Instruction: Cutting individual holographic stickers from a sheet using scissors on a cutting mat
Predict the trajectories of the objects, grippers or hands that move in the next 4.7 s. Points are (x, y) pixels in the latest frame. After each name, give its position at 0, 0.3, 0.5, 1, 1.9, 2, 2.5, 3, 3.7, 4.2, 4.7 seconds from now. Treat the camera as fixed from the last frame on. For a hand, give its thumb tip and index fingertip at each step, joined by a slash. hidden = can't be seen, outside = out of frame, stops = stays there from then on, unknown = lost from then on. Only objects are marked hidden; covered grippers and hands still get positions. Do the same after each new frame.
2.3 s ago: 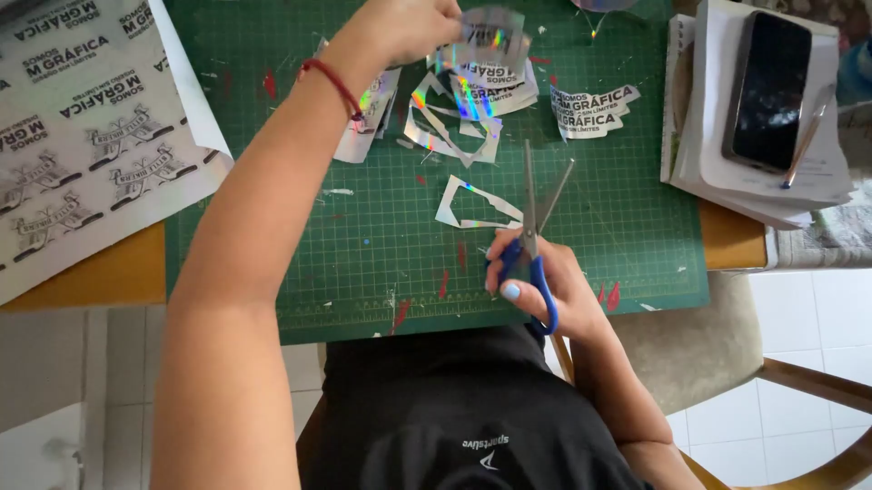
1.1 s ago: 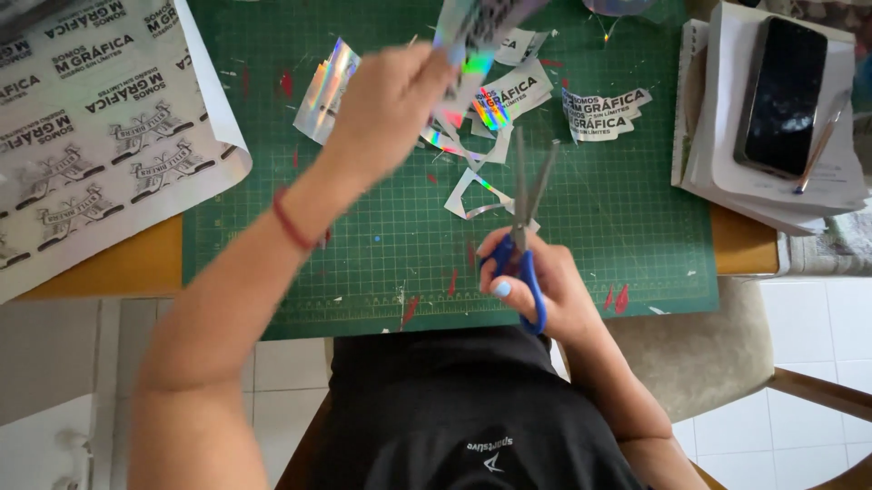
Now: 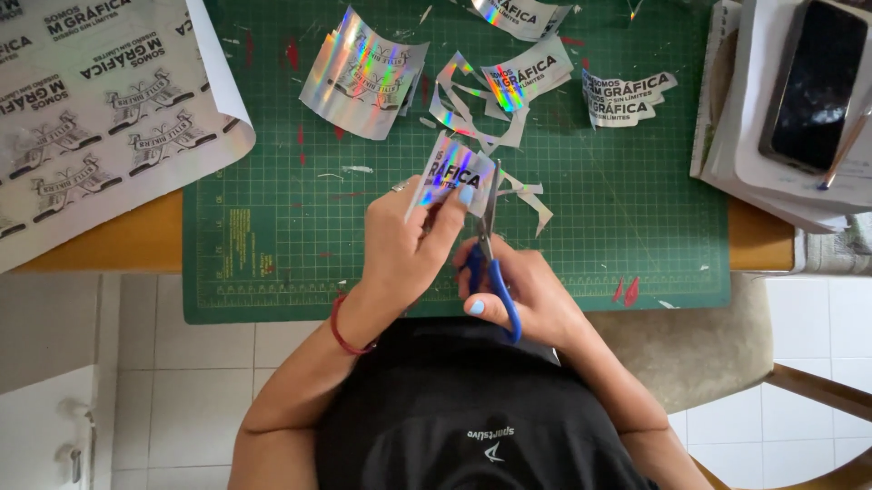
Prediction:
holographic Somos M Gráfica sticker: (452, 174) (450, 186) (454, 188) (445, 186) (447, 186) (450, 190) (451, 189) (447, 188) (445, 191) (437, 176) (454, 188)
left hand: (460, 190)/(446, 223) (474, 193)/(463, 231) (465, 198)/(454, 223) (471, 193)/(458, 229) (470, 197)/(452, 230) (469, 193)/(448, 224) (470, 199)/(452, 226) (476, 201)/(462, 226) (479, 210)/(474, 242) (446, 215)/(453, 237) (450, 193)/(454, 226)
right hand: (462, 308)/(456, 267) (468, 302)/(459, 263) (467, 303)/(459, 264) (469, 300)/(472, 271) (475, 309)/(470, 279) (474, 308)/(469, 278) (472, 303)/(473, 278) (469, 300)/(472, 281) (470, 299)/(474, 278) (472, 296)/(475, 277) (471, 300)/(468, 270)

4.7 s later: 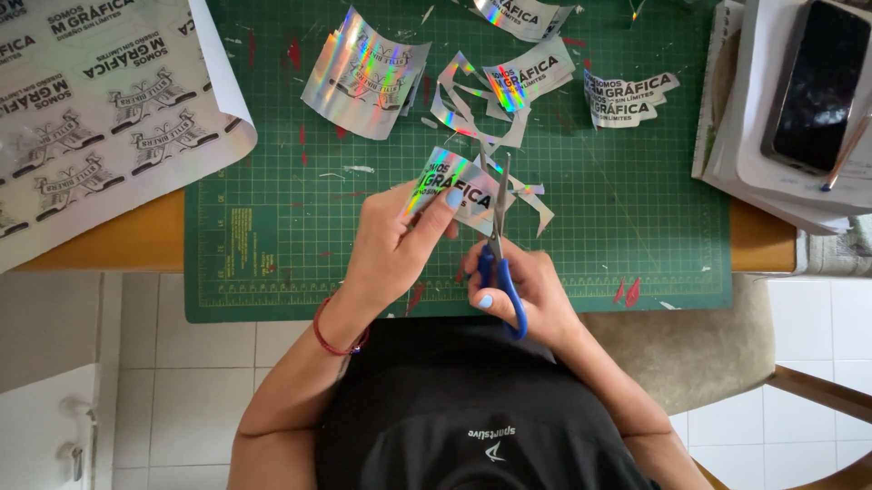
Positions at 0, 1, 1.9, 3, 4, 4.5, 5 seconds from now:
holographic Somos M Gráfica sticker: (455, 189) (450, 185) (451, 186) (450, 183) (465, 205) (469, 205) (479, 212)
left hand: (451, 194)/(455, 227) (448, 190)/(444, 230) (443, 179)/(423, 228) (440, 175)/(416, 227) (452, 191)/(426, 236) (456, 192)/(431, 238) (467, 202)/(437, 248)
right hand: (472, 301)/(468, 272) (474, 300)/(478, 281) (462, 315)/(457, 283) (467, 308)/(471, 287) stops

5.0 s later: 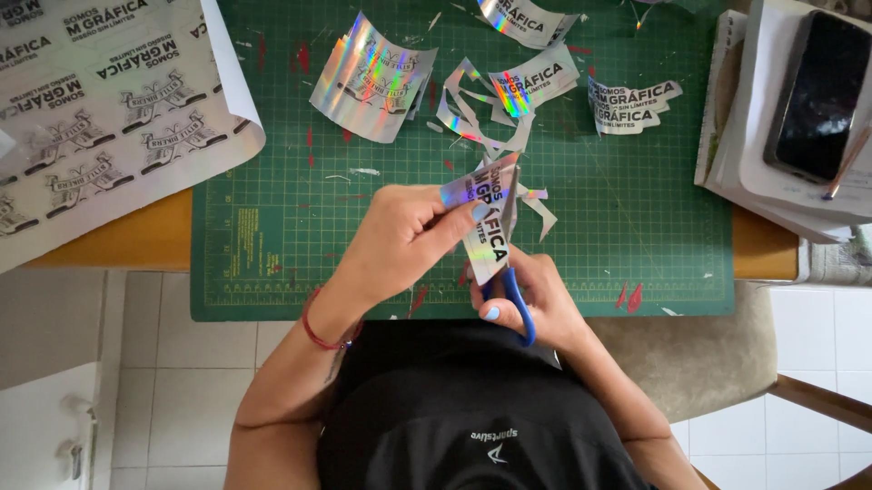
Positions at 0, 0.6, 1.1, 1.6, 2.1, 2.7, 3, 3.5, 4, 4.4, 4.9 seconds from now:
holographic Somos M Gráfica sticker: (484, 215) (486, 218) (496, 219) (496, 219) (483, 216) (477, 216) (476, 215) (492, 224) (502, 227) (497, 225) (479, 227)
left hand: (472, 205)/(441, 250) (479, 210)/(442, 254) (489, 216)/(457, 261) (485, 213)/(461, 253) (475, 212)/(446, 256) (469, 206)/(439, 247) (465, 208)/(435, 247) (488, 221)/(463, 257) (481, 221)/(480, 246) (482, 222)/(468, 256) (466, 209)/(476, 234)
right hand: (475, 311)/(476, 291) (494, 323)/(488, 292) (485, 312)/(489, 291) (483, 315)/(485, 290) (484, 320)/(490, 296) (487, 314)/(489, 290) (489, 315)/(489, 290) (488, 314)/(479, 284) (477, 311)/(501, 309) (480, 312)/(491, 306) (485, 312)/(491, 293)

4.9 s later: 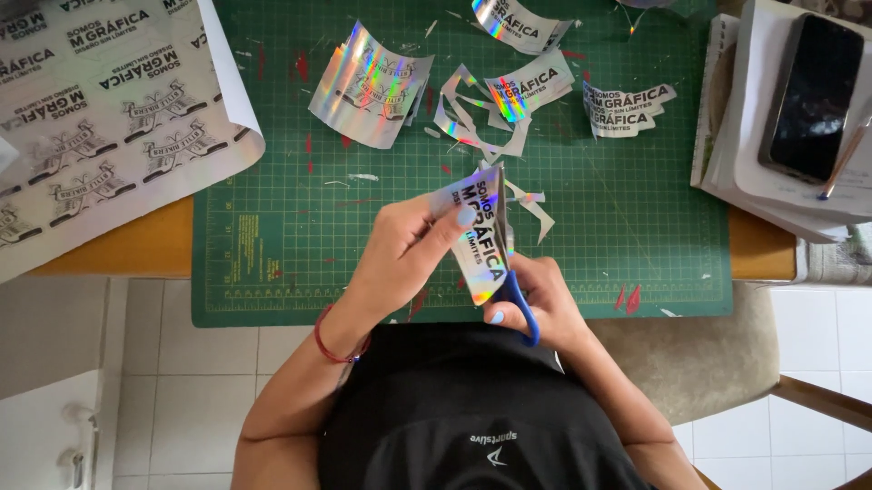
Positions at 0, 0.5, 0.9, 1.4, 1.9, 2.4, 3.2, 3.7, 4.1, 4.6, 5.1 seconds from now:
blue-handled scissors: (504, 263) (497, 262) (496, 261) (495, 259) (504, 260) (503, 259) (499, 257) (511, 242) (494, 251) (505, 251) (502, 253)
holographic Somos M Gráfica sticker: (476, 231) (465, 230) (464, 229) (465, 230) (479, 244) (478, 243) (450, 232) (474, 194) (443, 206) (462, 225) (452, 215)
left hand: (463, 213)/(472, 238) (459, 206)/(478, 233) (464, 199)/(449, 254) (462, 203)/(460, 257) (483, 222)/(456, 273) (479, 220)/(465, 269) (450, 206)/(444, 248) (478, 312)/(481, 202) (465, 207)/(477, 232) (500, 227)/(500, 208) (478, 219)/(483, 223)
right hand: (483, 315)/(489, 297) (476, 317)/(482, 300) (475, 314)/(481, 299) (472, 311)/(481, 297) (481, 297)/(493, 288) (478, 295)/(490, 296) (476, 294)/(483, 296) (478, 275)/(482, 280) (464, 290)/(469, 285) (467, 273)/(473, 270) (471, 290)/(469, 278)

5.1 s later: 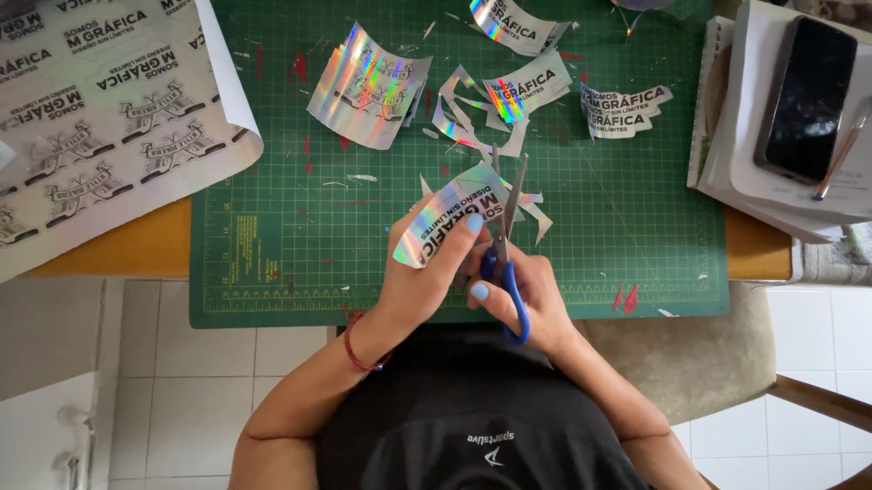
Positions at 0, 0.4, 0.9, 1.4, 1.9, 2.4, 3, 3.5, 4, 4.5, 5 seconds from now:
holographic Somos M Gráfica sticker: (451, 215) (441, 210) (437, 199) (453, 216) (447, 209) (451, 212) (449, 211) (448, 207) (453, 192) stops
left hand: (477, 219)/(482, 223) (469, 217)/(475, 204) (462, 208)/(467, 212) (478, 211)/(475, 228) (477, 206)/(476, 224) (483, 208)/(480, 228) (483, 203)/(477, 234) (481, 210)/(479, 233) (463, 196)/(459, 225) (466, 203)/(437, 247) (463, 202)/(428, 246)

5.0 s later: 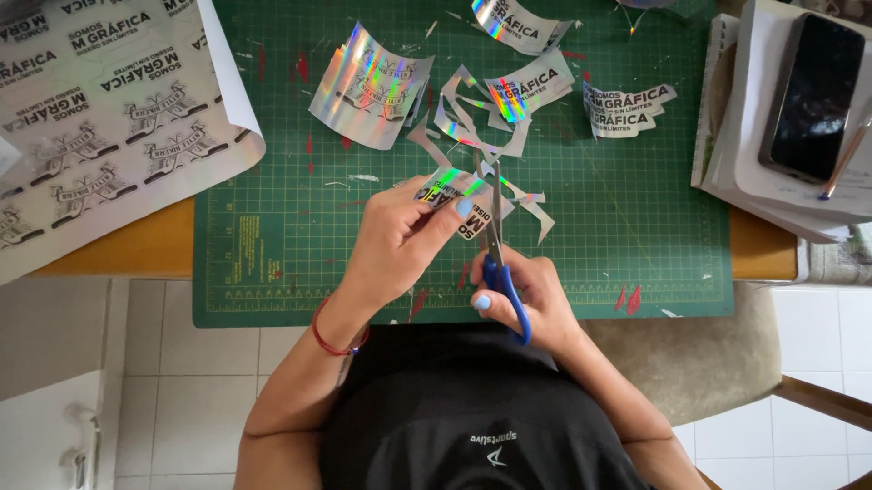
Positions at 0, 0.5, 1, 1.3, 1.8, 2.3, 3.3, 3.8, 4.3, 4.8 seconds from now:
holographic Somos M Gráfica sticker: (456, 199) (455, 197) (452, 194) (433, 172) (446, 197) (456, 192) (458, 189) (491, 199) (496, 198) (497, 196)
left hand: (465, 202)/(430, 246) (463, 203)/(427, 248) (457, 202)/(425, 248) (435, 180)/(422, 220) (439, 206)/(429, 231) (457, 204)/(434, 228) (439, 200)/(433, 216) (452, 202)/(441, 230) stops
right hand: (472, 299)/(473, 281) (473, 295)/(473, 287) (472, 293)/(478, 293) (476, 288)/(480, 288) (478, 314)/(487, 290) (474, 318)/(481, 295) (469, 319)/(470, 290) stops

